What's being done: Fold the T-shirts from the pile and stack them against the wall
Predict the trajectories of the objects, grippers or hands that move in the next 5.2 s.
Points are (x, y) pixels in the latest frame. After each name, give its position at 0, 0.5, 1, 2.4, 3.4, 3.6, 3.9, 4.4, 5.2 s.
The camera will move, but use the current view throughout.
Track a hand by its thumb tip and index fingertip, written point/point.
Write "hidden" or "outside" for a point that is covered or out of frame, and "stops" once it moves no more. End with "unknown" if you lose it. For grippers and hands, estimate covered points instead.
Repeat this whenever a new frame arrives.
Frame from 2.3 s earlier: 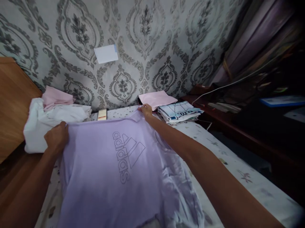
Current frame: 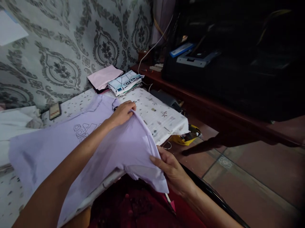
lavender Adidas T-shirt: (88, 146) (88, 148) (88, 148) (103, 141) (85, 148) (84, 150) (86, 153) (84, 152) (89, 146)
left hand: (130, 113)/(134, 112) (114, 130)/(118, 122) (32, 205)/(26, 212) (26, 168)/(27, 168) (21, 207)/(15, 213) (18, 210)/(14, 215) (10, 215)/(13, 208) (103, 136)/(105, 127) (111, 99)/(115, 97)
right hand: (149, 156)/(143, 146) (143, 170)/(139, 166) (134, 174)/(133, 158) unknown

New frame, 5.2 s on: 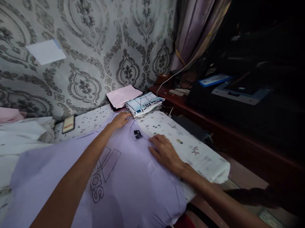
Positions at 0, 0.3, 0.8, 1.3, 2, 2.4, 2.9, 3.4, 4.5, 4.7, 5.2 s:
lavender Adidas T-shirt: (98, 179) (99, 176) (101, 176) (98, 181) (100, 183) (99, 184) (96, 193) (95, 195) (98, 190) (98, 189) (99, 188)
left hand: (127, 119)/(131, 117) (129, 116)/(132, 115) (132, 119)/(132, 118) (120, 124)/(120, 119) (105, 133)/(108, 129) (42, 155)/(52, 150) (20, 194)/(39, 184) (15, 204)/(30, 198) (28, 176)/(37, 174) (60, 168)/(65, 164) (125, 157)/(129, 158)
right hand: (150, 147)/(147, 142) (152, 146)/(150, 146) (155, 141)/(158, 144) (141, 137)/(138, 134) (113, 121)/(114, 123) (114, 127)/(116, 123) (125, 150)/(124, 147) (132, 156)/(129, 154) (136, 123)/(138, 123) (135, 123)/(137, 124) (135, 120)/(135, 121)

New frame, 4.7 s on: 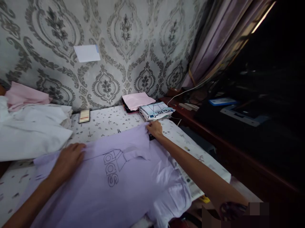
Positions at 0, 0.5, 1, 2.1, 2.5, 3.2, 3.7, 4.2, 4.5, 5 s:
lavender Adidas T-shirt: (111, 177) (110, 177) (111, 178) (116, 177) (115, 176) (117, 174) (114, 176) (114, 176) (111, 182) (111, 182)
left hand: (83, 151)/(85, 149) (139, 153)/(142, 154) (137, 158)/(141, 160) (129, 140)/(131, 135) (79, 155)/(79, 147) unknown
right hand: (148, 126)/(148, 127) (147, 123)/(147, 124) (149, 124)/(148, 125) (141, 128)/(139, 127) (134, 136)/(134, 131) (135, 135)/(133, 131) (134, 135)/(134, 130) (135, 137)/(133, 132) (134, 159)/(134, 150) (143, 157)/(139, 156)

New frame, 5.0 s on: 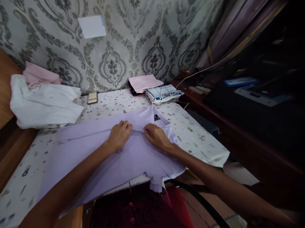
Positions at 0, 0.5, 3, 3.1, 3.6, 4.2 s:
lavender Adidas T-shirt: (118, 149) (118, 150) (116, 135) (116, 133) (120, 134) (119, 131)
left hand: (126, 130)/(129, 129) (131, 135)/(132, 127) (100, 125)/(100, 123) (116, 121)/(115, 119) (140, 111)/(138, 112) (137, 110)/(136, 111)
right hand: (146, 133)/(143, 132) (150, 137)/(148, 135) (171, 133)/(170, 132) (171, 131)/(171, 133) (174, 130)/(174, 130) (175, 132)/(173, 125)

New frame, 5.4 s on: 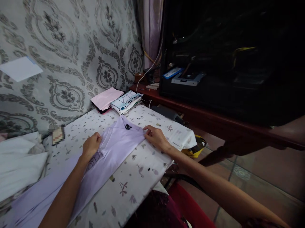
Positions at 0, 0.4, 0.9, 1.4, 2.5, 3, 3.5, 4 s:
lavender Adidas T-shirt: (93, 162) (94, 164) (94, 164) (90, 168) (97, 162) (88, 168) stops
left hand: (100, 137)/(100, 140) (114, 137)/(115, 131) (116, 138)/(116, 131) (87, 144)/(89, 142) (58, 172)/(59, 165) outside outside (24, 224)/(20, 210)
right hand: (146, 135)/(142, 131) (150, 127)/(147, 125) (145, 132)/(142, 132) (127, 122)/(126, 123) (122, 118)/(121, 117) (105, 148)/(105, 148) (101, 159)/(100, 156) (102, 159)/(99, 154)

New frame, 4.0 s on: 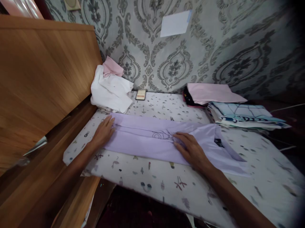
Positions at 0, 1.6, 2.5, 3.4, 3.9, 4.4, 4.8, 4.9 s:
lavender Adidas T-shirt: (158, 137) (176, 142) (179, 141) (173, 141) (173, 141) (175, 142) stops
left hand: (114, 128)/(114, 120) (154, 116)/(149, 117) (166, 131)/(164, 124) (144, 116)/(143, 116) (141, 117)/(141, 114) (143, 159)/(140, 156) (133, 151)/(137, 153) (131, 151)/(135, 153)
right hand: (175, 143)/(171, 136) (162, 122)/(149, 116) (175, 122)/(164, 116) (157, 126)/(156, 120) (159, 128)/(157, 122) (167, 160)/(160, 156) (172, 155)/(163, 153) (172, 159)/(163, 156)

